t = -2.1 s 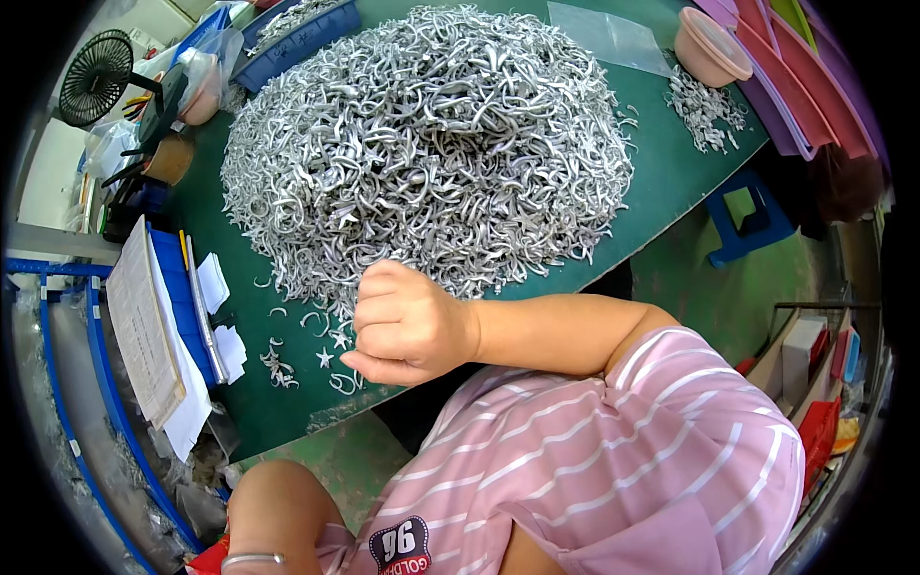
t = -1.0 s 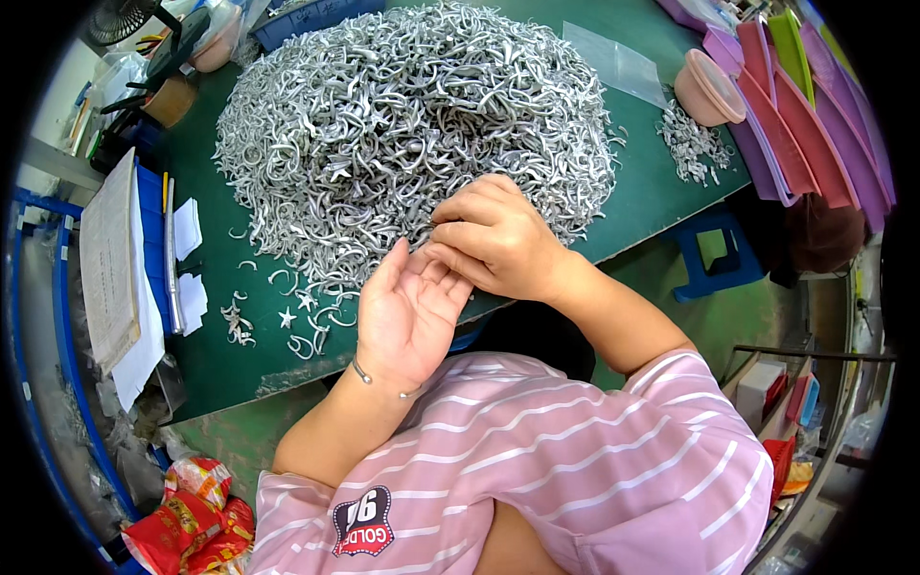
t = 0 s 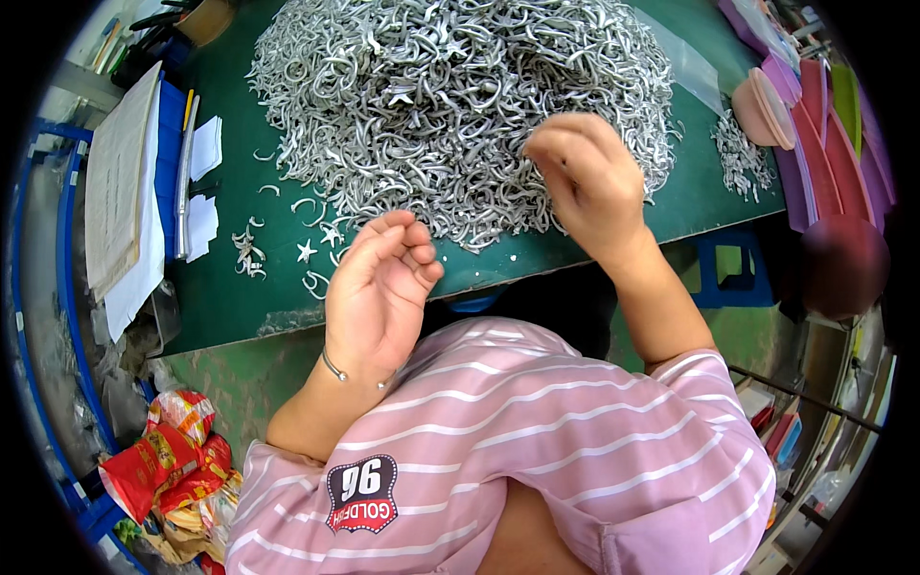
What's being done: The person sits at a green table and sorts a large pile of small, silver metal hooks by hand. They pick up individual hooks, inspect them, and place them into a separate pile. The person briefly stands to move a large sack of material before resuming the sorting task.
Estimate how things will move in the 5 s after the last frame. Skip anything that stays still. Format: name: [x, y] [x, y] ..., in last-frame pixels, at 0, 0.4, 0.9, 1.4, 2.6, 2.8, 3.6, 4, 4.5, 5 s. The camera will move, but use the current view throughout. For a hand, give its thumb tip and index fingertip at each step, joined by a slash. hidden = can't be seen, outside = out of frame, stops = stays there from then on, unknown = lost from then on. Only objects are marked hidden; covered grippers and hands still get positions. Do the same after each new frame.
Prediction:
silver metal hook: [445, 245] [431, 264] [416, 269] [418, 265] hidden hidden hidden hidden hidden hidden
silver metal hook: [525, 151] [458, 236] [456, 230] [445, 253] hidden hidden hidden hidden hidden hidden
left hand: [391, 229]/[410, 213] [398, 245]/[454, 241] [393, 264]/[434, 245] [406, 269]/[429, 238] [266, 239]/[263, 223] [289, 231]/[284, 221] [310, 243]/[324, 234] [310, 238]/[312, 234] [308, 232]/[304, 230] [333, 210]/[329, 208]
right hand: [538, 153]/[537, 143] [473, 236]/[472, 227] [466, 233]/[466, 226] [455, 258]/[464, 232] [465, 270]/[469, 266] stops

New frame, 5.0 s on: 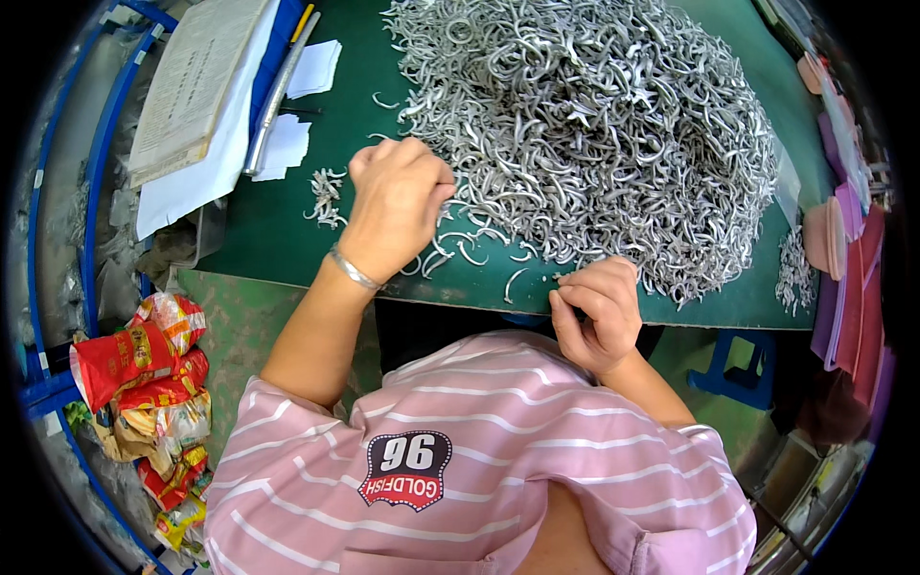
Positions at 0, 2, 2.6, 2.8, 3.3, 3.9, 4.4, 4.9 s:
silver metal hook: hidden [408, 205] [434, 222] [438, 220] [366, 175] [387, 145] [377, 168] [377, 168]
left hand: [443, 187]/[441, 184] [401, 210]/[403, 205] [423, 227]/[424, 217] [428, 223]/[430, 213] [353, 189]/[350, 183] [371, 147]/[377, 134] [376, 138]/[380, 130] [400, 170]/[403, 164]
right hand: [553, 291]/[563, 294] [455, 233]/[444, 224] [450, 222]/[441, 214] [453, 217]/[441, 214] [558, 276]/[552, 266] [565, 294]/[557, 287] [564, 294]/[556, 287] unknown

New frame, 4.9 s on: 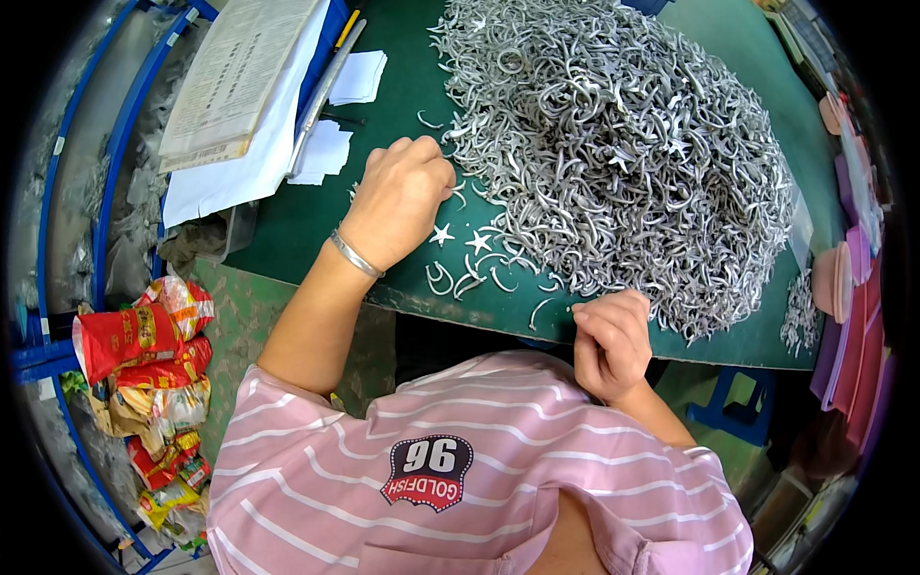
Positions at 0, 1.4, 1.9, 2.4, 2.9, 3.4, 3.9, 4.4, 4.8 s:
curved silver metal hook: hidden [524, 271] [516, 276] [525, 285] [520, 277] [514, 276] [518, 272] [399, 207] [374, 240]
left hand: [439, 189]/[443, 184] [514, 275]/[519, 259] [506, 272]/[514, 254] [515, 280]/[521, 260] [509, 272]/[513, 258] [503, 267]/[502, 254] [517, 286]/[512, 262] [386, 199]/[380, 184] [376, 226]/[372, 207]

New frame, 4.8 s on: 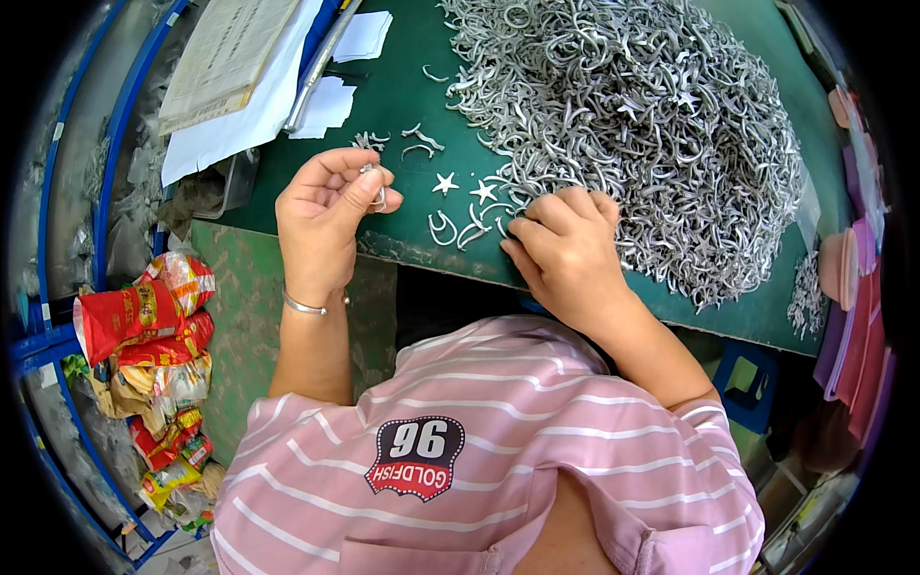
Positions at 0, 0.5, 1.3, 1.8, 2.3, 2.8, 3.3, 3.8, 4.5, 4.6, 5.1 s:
silver metal star: [483, 191] [483, 191] [483, 191] [483, 191] [483, 191] [483, 191] [483, 191] [483, 191] [463, 142] [438, 108] [405, 68]
curved silver metal hook: [375, 187] [400, 209] hidden hidden hidden hidden hidden hidden hidden hidden hidden
curved silver metal hook: [502, 229] [525, 219] hidden hidden hidden hidden hidden hidden hidden hidden hidden
left hand: [378, 172]/[373, 154] [406, 197]/[403, 179] [412, 196]/[409, 190] [415, 201]/[408, 195] [414, 204]/[405, 197] [411, 202]/[403, 195] [412, 203]/[403, 195] stops
right hand: [518, 244]/[521, 239] [558, 230]/[544, 215] [517, 224]/[507, 211] [525, 207]/[516, 198] [504, 211]/[502, 203] [517, 133]/[493, 124] [492, 177]/[477, 163] [524, 111]/[499, 106] [477, 150]/[456, 133] [449, 112]/[436, 102] [471, 180]/[459, 168]

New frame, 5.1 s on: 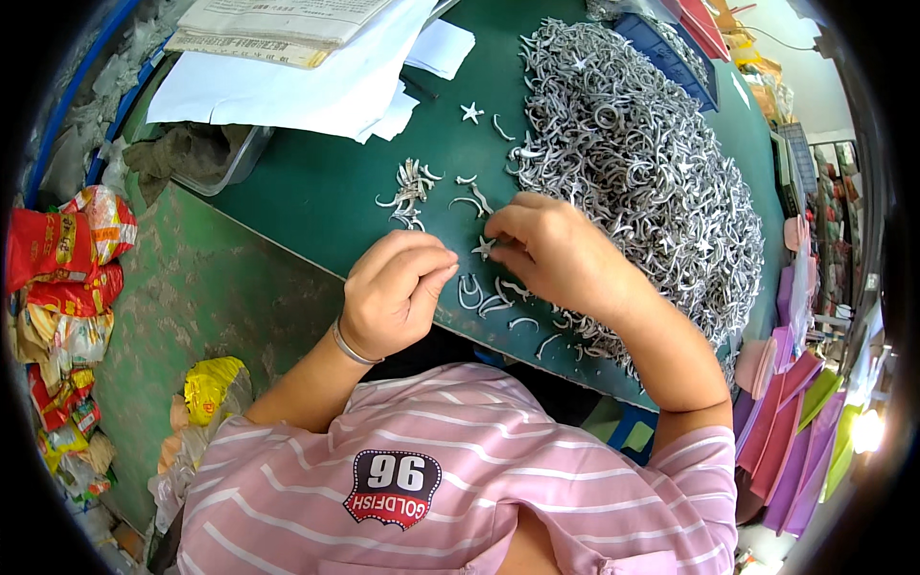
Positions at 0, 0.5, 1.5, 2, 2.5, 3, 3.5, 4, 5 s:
silver metal star: [483, 249] [488, 140] [476, 112] [476, 112] [476, 112] [476, 112] [476, 112] [476, 112] hidden
silver metal star: hidden hidden hidden [550, 202] [554, 230] [545, 224] [459, 128] [477, 135] hidden
left hand: [446, 263]/[446, 256] [446, 261]/[447, 254] [533, 212]/[550, 198] [538, 203]/[545, 193] [540, 221]/[543, 212] [531, 215]/[533, 201] [449, 121]/[448, 111] [393, 146]/[399, 131] [298, 405]/[292, 404]
right hand: [504, 249]/[498, 234] [498, 147]/[495, 136] [575, 349]/[584, 340] [567, 354]/[580, 346] [567, 357]/[579, 349] [569, 356]/[582, 349] [568, 356]/[581, 349] [570, 357]/[582, 351] [290, 271]/[259, 254]

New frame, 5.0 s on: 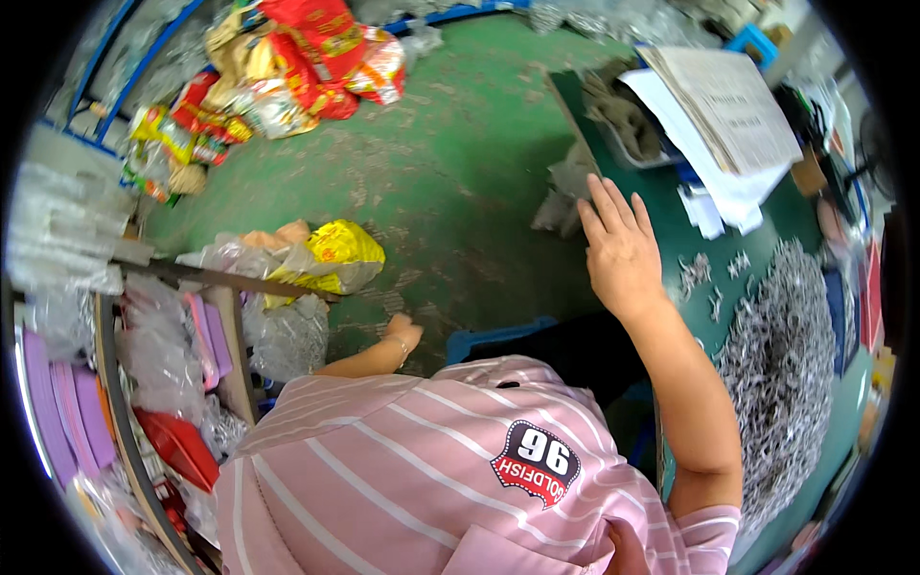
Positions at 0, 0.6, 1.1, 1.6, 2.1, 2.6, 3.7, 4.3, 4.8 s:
clear plastic bag: [158, 352] [158, 352] [182, 346] [231, 332] [372, 263] [467, 240] hidden [861, 421] [843, 416]
left hand: [413, 324]/[408, 319] [313, 364]/[294, 378] [222, 304]/[217, 309] [294, 304]/[286, 309] [432, 316]/[436, 311] [398, 264]/[390, 250] unknown
right hand: [600, 241]/[593, 213] [612, 212]/[612, 213] [615, 215]/[612, 215] [622, 220]/[616, 216] [500, 247]/[529, 190] [511, 291]/[501, 279] unknown

